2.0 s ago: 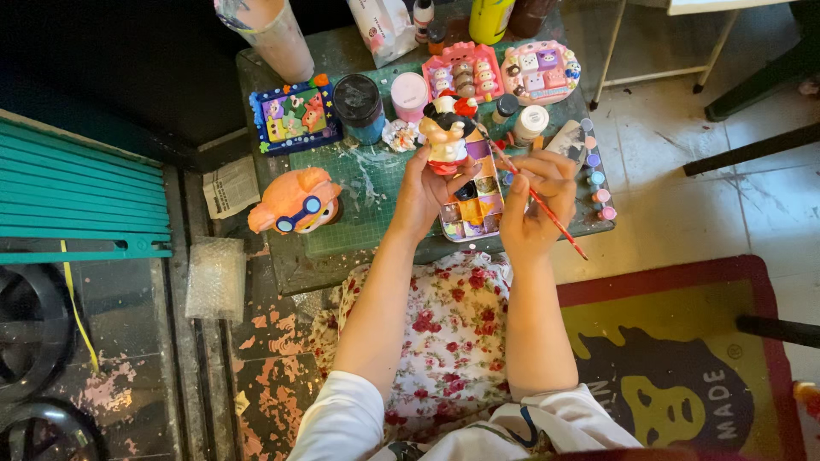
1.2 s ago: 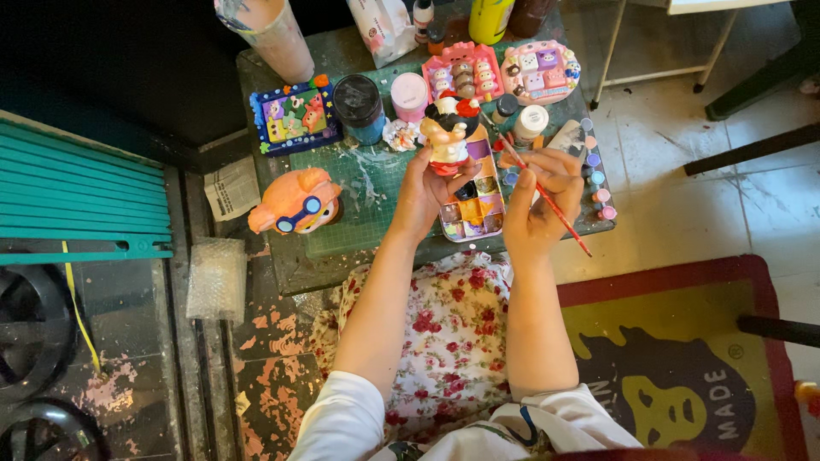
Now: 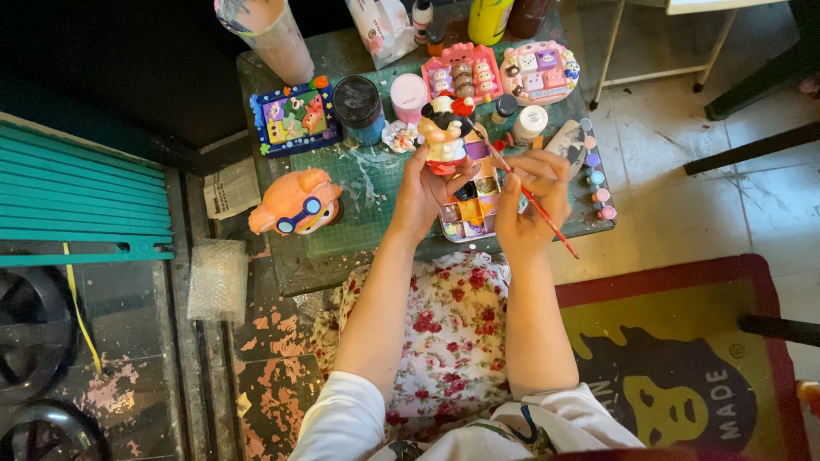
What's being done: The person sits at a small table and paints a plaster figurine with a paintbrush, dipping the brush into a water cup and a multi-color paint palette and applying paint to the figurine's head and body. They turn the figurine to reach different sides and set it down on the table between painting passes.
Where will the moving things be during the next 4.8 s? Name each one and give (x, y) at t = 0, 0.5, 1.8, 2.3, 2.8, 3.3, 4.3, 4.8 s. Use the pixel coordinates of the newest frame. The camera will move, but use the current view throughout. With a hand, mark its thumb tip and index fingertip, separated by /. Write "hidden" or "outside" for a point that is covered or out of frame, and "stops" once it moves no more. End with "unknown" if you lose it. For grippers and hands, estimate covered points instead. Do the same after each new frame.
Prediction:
black-haired plaster figurine with red buns: (445, 133) (435, 128) (433, 126) (439, 135) (443, 138) (443, 138) (443, 149) (444, 150)
red paintbrush: (525, 191) (606, 165) (549, 158) (539, 202) (529, 201) (532, 200) (547, 207) (545, 211)
left hand: (421, 146)/(454, 148) (409, 141)/(446, 144) (404, 130)/(446, 148) (409, 135)/(453, 154) stops
right hand: (510, 171)/(523, 178) (597, 149)/(598, 153) (534, 148)/(536, 152) (526, 186)/(542, 191) (511, 180)/(527, 186) (519, 181)/(532, 186) (531, 191)/(544, 193) (519, 192)/(536, 195)

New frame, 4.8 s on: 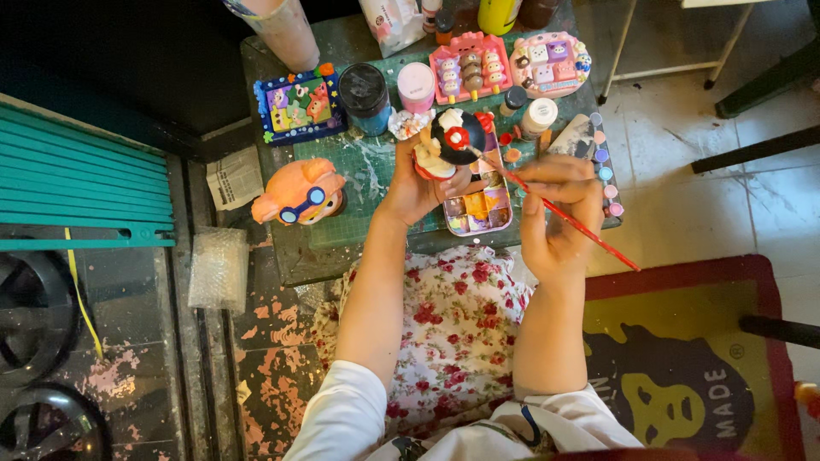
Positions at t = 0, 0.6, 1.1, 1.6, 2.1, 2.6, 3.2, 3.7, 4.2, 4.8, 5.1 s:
black-haired plaster figurine with red buns: (450, 142) (448, 132) (447, 133) (446, 132) (445, 133) (444, 132) (437, 125) (437, 138) (441, 147) (417, 119) (416, 118)
red paintbrush: (552, 207) (539, 195) (531, 195) (532, 196) (526, 197) (528, 199) (623, 164) (616, 180) (575, 201) (621, 177) (566, 163)
left hand: (416, 129)/(465, 156) (416, 131)/(460, 160) (415, 130)/(457, 159) (415, 130)/(458, 159) (413, 129)/(458, 158) (413, 131)/(460, 157) (411, 129)/(449, 150) (406, 130)/(445, 166) (413, 138)/(446, 178) (390, 126)/(433, 141) (392, 126)/(432, 137)
right hand: (526, 187)/(543, 190) (521, 173)/(532, 176) (513, 174)/(524, 177) (513, 173)/(525, 176) (509, 176)/(520, 181) (509, 177)/(521, 181) (624, 159)/(621, 162) (612, 169)/(611, 169) (557, 188)/(565, 187) (606, 166)/(606, 166) (554, 163)/(554, 163)

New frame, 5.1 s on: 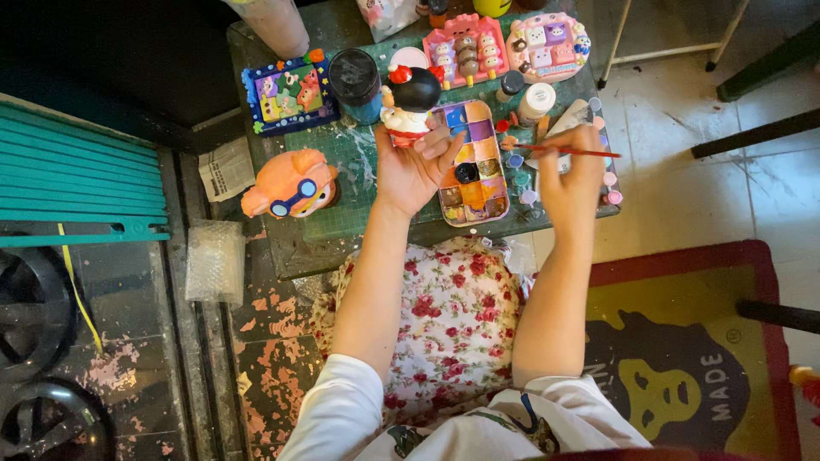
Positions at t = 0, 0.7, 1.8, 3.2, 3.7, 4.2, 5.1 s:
black-haired plaster figurine with red buns: (410, 105) (412, 104) (439, 114) stops
red paintbrush: (564, 150) (541, 139) (527, 150) stops
left hand: (386, 114)/(427, 125) (387, 116)/(428, 126) (409, 115)/(450, 141) (413, 121)/(448, 142) (405, 116)/(447, 144) stops
right hand: (551, 150)/(552, 150) (528, 140)/(532, 137) (516, 139)/(517, 140) (525, 140)/(530, 143) stops

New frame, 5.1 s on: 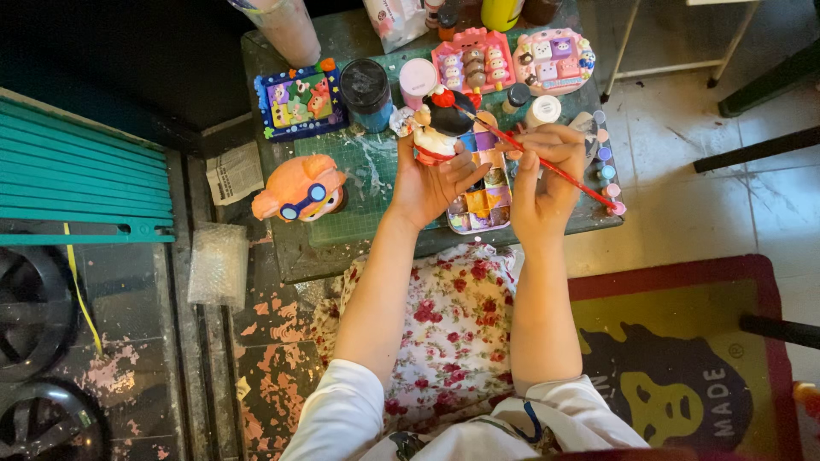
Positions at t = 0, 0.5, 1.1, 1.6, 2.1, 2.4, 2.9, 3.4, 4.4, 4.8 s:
red paintbrush: (537, 158) (536, 158) (537, 157) (529, 166) (526, 167) (527, 168) (614, 148) (574, 131) (590, 194) (566, 195)
left hand: (414, 126)/(452, 152) (419, 128)/(452, 151) (414, 127)/(453, 152) (415, 127)/(451, 150) (415, 127)/(451, 150) (413, 127)/(450, 150) (431, 149)/(424, 117) (460, 151)/(434, 115) (453, 159)/(434, 116) (452, 158)/(432, 115)
right hand: (525, 150)/(530, 153) (524, 149)/(529, 150) (526, 151)/(530, 150) (516, 155)/(522, 155) (514, 155)/(519, 155) (515, 157)/(521, 158) (615, 159)/(604, 141) (555, 144)/(549, 139) (587, 191)/(589, 181) (560, 181)/(558, 182)

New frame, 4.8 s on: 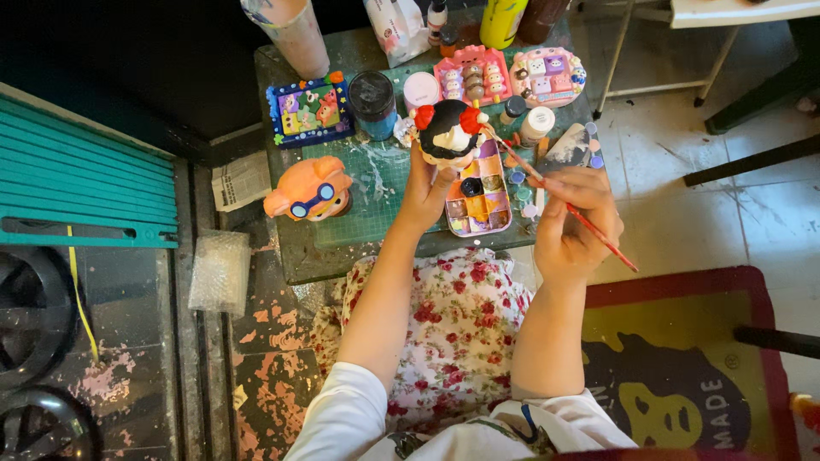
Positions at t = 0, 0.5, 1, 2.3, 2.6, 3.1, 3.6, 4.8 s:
black-haired plaster figurine with red buns: (448, 133) (450, 130) (396, 169) (406, 185) stops
red paintbrush: (561, 197) (611, 200) (500, 151) (467, 173) (512, 148) outside hidden hidden
small black paint jar: (451, 166) (451, 166) (451, 166) (451, 166) (451, 166) (451, 166) (451, 166) (468, 153)
round black jar lid: (471, 186) (471, 186) (471, 186) (471, 186) (471, 186) (471, 186) (471, 186) (518, 173)
left hand: (453, 167)/(433, 126) (452, 162)/(434, 127) (413, 191)/(401, 169) (429, 194)/(404, 167) (422, 217)/(391, 179) (262, 127)/(257, 110) (329, 115)/(318, 92) (474, 166)/(460, 138)
right hand: (555, 184)/(554, 185) (598, 181)/(600, 177) (499, 158)/(486, 157) (448, 193)/(462, 185) (508, 150)/(505, 138) outside unknown

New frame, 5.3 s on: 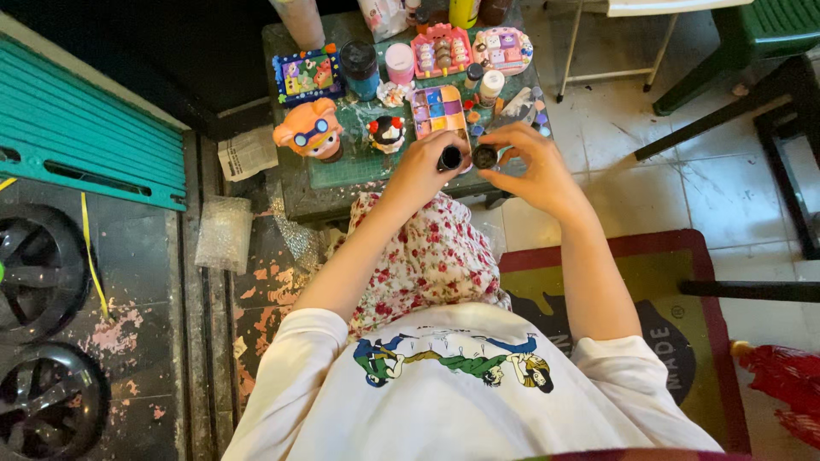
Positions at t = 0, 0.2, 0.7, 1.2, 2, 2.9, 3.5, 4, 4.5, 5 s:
small black paint jar: (448, 159) (447, 169) (442, 186) (443, 208) hidden (511, 89) hidden hidden (503, 86) (503, 86)
round black jar lid: (484, 156) (473, 169) (448, 189) (445, 209) hidden (512, 83) hidden hidden (505, 80) (505, 80)
left hand: (464, 166)/(461, 148) (464, 180)/(453, 151) (452, 202)/(432, 124) (447, 229)/(436, 162) (480, 216)/(466, 148) (451, 130)/(453, 125) (456, 127)/(455, 103) (465, 124)/(467, 98) (463, 124)/(464, 111) (450, 130)/(460, 100)
right hand: (485, 174)/(484, 138) (475, 187)/(475, 145) (456, 205)/(443, 172) (447, 217)/(447, 200) (480, 189)/(482, 202) (498, 88)/(511, 54) (474, 124)/(472, 97) (472, 133)/(468, 103) (462, 128)/(463, 117) (487, 135)/(484, 121)

